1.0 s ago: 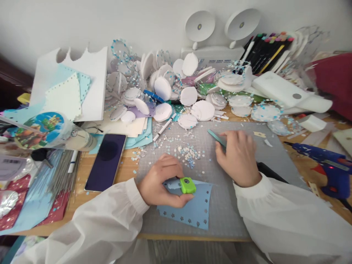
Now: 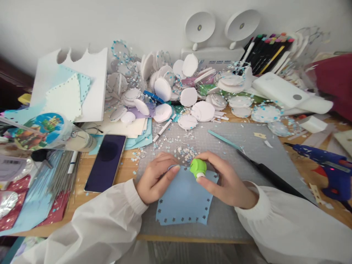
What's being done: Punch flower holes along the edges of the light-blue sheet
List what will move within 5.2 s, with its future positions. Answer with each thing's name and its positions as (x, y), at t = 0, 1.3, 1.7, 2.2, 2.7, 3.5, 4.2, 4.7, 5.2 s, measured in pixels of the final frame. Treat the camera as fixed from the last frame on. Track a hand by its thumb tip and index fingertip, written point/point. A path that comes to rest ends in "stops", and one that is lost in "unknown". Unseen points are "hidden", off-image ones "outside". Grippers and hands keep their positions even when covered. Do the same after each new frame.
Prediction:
small green flower hole punch: (198, 169) (196, 175) (193, 178) (189, 181) (189, 183) (189, 181) (195, 172) (194, 174) (188, 180)
light-blue sheet with flower holes: (184, 197) (183, 199) (182, 204) (179, 209) (179, 209) (179, 208) (182, 196) (182, 196) (184, 199)
left hand: (178, 169)/(181, 177) (180, 173)/(183, 179) (193, 195)/(186, 177) (196, 199)/(181, 184) (196, 200)/(182, 188) (198, 201)/(182, 186) (183, 173)/(184, 179) (187, 178)/(189, 173) (189, 190)/(189, 176)
right hand: (196, 178)/(194, 164) (191, 184)/(190, 176) (189, 186)/(189, 179) (188, 187)/(186, 183) (189, 188)/(189, 185) (187, 188)/(186, 184) (189, 183)/(188, 170) (187, 184)/(188, 168) (208, 152)/(206, 144)

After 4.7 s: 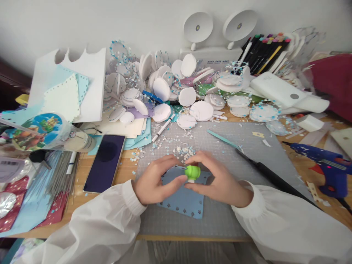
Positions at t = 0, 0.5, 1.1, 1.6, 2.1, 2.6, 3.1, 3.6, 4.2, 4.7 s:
small green flower hole punch: (193, 173) (187, 180) (184, 179) (185, 180) (185, 180) (185, 180) (185, 180) (187, 179) (187, 178) (196, 165)
light-blue sheet with flower holes: (181, 195) (183, 198) (187, 194) (187, 194) (187, 195) (187, 195) (187, 195) (188, 196) (185, 199) (189, 203)
teal tweezers: (222, 139) (222, 139) (233, 133) (203, 162) (200, 160) (200, 157) (209, 148) (224, 133) (220, 141) (220, 141)
left hand: (186, 178)/(187, 173) (188, 189)/(188, 175) (182, 185)/(182, 175) (181, 184)/(182, 175) (180, 185)/(181, 175) (181, 185)/(181, 176) (181, 184)/(182, 176) (188, 190)/(184, 175) (191, 185)/(183, 178) (185, 171)/(188, 172)
right hand: (186, 183)/(187, 168) (207, 152)/(205, 144) (225, 136)/(227, 133) (199, 168)/(196, 164) (198, 162)/(197, 162) (196, 158)/(197, 159) (209, 146)/(209, 147) (219, 139)/(217, 131) (192, 203)/(185, 168) (195, 172)/(193, 161)

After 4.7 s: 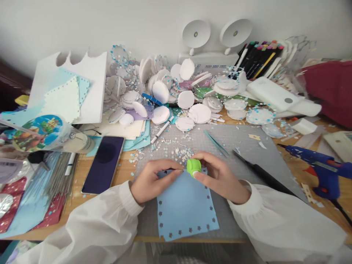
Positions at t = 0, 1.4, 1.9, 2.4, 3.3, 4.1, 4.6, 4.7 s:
small green flower hole punch: (194, 166) (190, 173) (189, 174) (190, 174) (184, 182) stops
light-blue sheet with flower holes: (186, 204) (179, 196) (179, 196) (180, 197) (175, 210) (172, 211) (176, 205) (177, 201)
left hand: (182, 172)/(186, 173) (180, 172)/(184, 172) (180, 175)/(185, 175) (179, 175)/(185, 172) (190, 190)/(177, 179) (191, 195)/(176, 182) (191, 192)/(178, 172) (190, 189)/(178, 173)
right hand: (192, 173)/(190, 163) (186, 184)/(183, 169) (185, 184)/(181, 169) (184, 177)/(184, 171) (185, 182)/(184, 183) (185, 185)/(184, 186) (181, 182)/(178, 176) (180, 184)/(175, 175)

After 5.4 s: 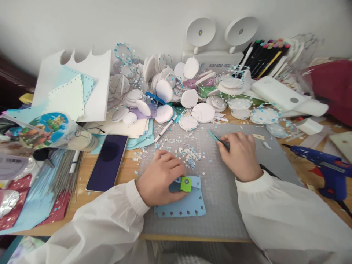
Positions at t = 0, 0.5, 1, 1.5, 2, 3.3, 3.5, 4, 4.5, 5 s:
small green flower hole punch: (186, 184) (187, 186) (187, 186) (187, 186) (187, 186) (185, 176) (188, 178) (200, 167) stops
light-blue sheet with flower holes: (181, 201) (181, 202) (181, 202) (181, 202) (181, 202) (189, 208) (188, 210) (187, 204) (185, 203) (184, 201)
teal tweezers: (219, 142) (209, 161) (205, 166) (202, 164) (200, 163) (222, 143) stops
left hand: (188, 190)/(184, 178) (189, 189)/(182, 181) (189, 189)/(182, 180) (189, 189)/(182, 181) (189, 189)/(181, 181) (193, 182)/(182, 183) (193, 184)/(184, 182) (186, 174)/(180, 179) stops
right hand: (219, 142)/(221, 141) (207, 158)/(209, 158) (201, 170)/(203, 170) (198, 164)/(203, 165) (197, 161)/(202, 163) (216, 150)/(210, 140) (190, 193)/(185, 169) (198, 175)/(194, 164) (196, 183)/(190, 166) (196, 183)/(191, 166)

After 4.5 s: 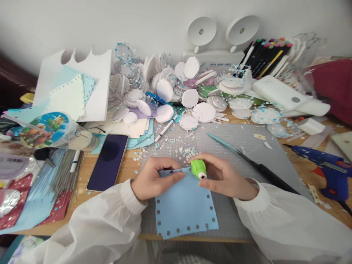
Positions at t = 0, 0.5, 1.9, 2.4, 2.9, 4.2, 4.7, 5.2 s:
small green flower hole punch: (199, 169) (199, 169) (187, 183) (185, 186) (184, 185) (184, 174) (183, 174) (182, 171)
light-blue sheet with flower holes: (185, 203) (185, 201) (177, 215) (178, 219) (180, 217) (183, 207) (188, 200) (189, 187)
left hand: (185, 174)/(180, 179) (185, 174)/(182, 178) (192, 202)/(177, 185) (193, 202)/(172, 189) (191, 202)/(172, 187) (187, 184)/(183, 173) (188, 182)/(186, 169) (184, 178)/(188, 173)
right hand: (197, 182)/(191, 165) (197, 183)/(191, 166) (185, 192)/(183, 183) (185, 193)/(180, 186) (184, 191)/(179, 186) (189, 187)/(188, 164) (194, 175)/(194, 178) (203, 171)/(199, 172)

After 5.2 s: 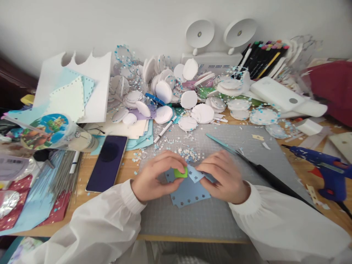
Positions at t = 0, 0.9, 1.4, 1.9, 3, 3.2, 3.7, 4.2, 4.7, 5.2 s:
small green flower hole punch: (181, 172) (177, 168) (179, 167) (182, 170) (169, 151) stops
light-blue sheet with flower holes: (188, 188) (180, 192) (180, 192) (180, 192) (180, 192) (180, 192) (180, 192) (185, 205) (183, 204) (188, 208)
teal tweezers: (222, 144) (220, 143) (229, 149) (209, 161) (230, 141) (220, 138) (217, 140) (221, 144) (226, 150) (226, 150)
left hand: (183, 179)/(187, 174) (176, 172)/(184, 166) (178, 173)/(186, 163) (182, 176)/(188, 163) (169, 155)/(171, 151) (170, 155)/(173, 148) (181, 174)/(185, 165) (182, 183)/(185, 181) (171, 201)/(159, 194) (175, 207)/(165, 199)
right hand: (201, 172)/(197, 173) (217, 143)/(219, 140) (216, 155)/(216, 148) (204, 163)/(200, 165) (227, 139)/(219, 136) (216, 141)/(212, 137) (213, 142)/(211, 131) (209, 160)/(202, 158) (194, 186)/(187, 179) (194, 179)/(190, 174)

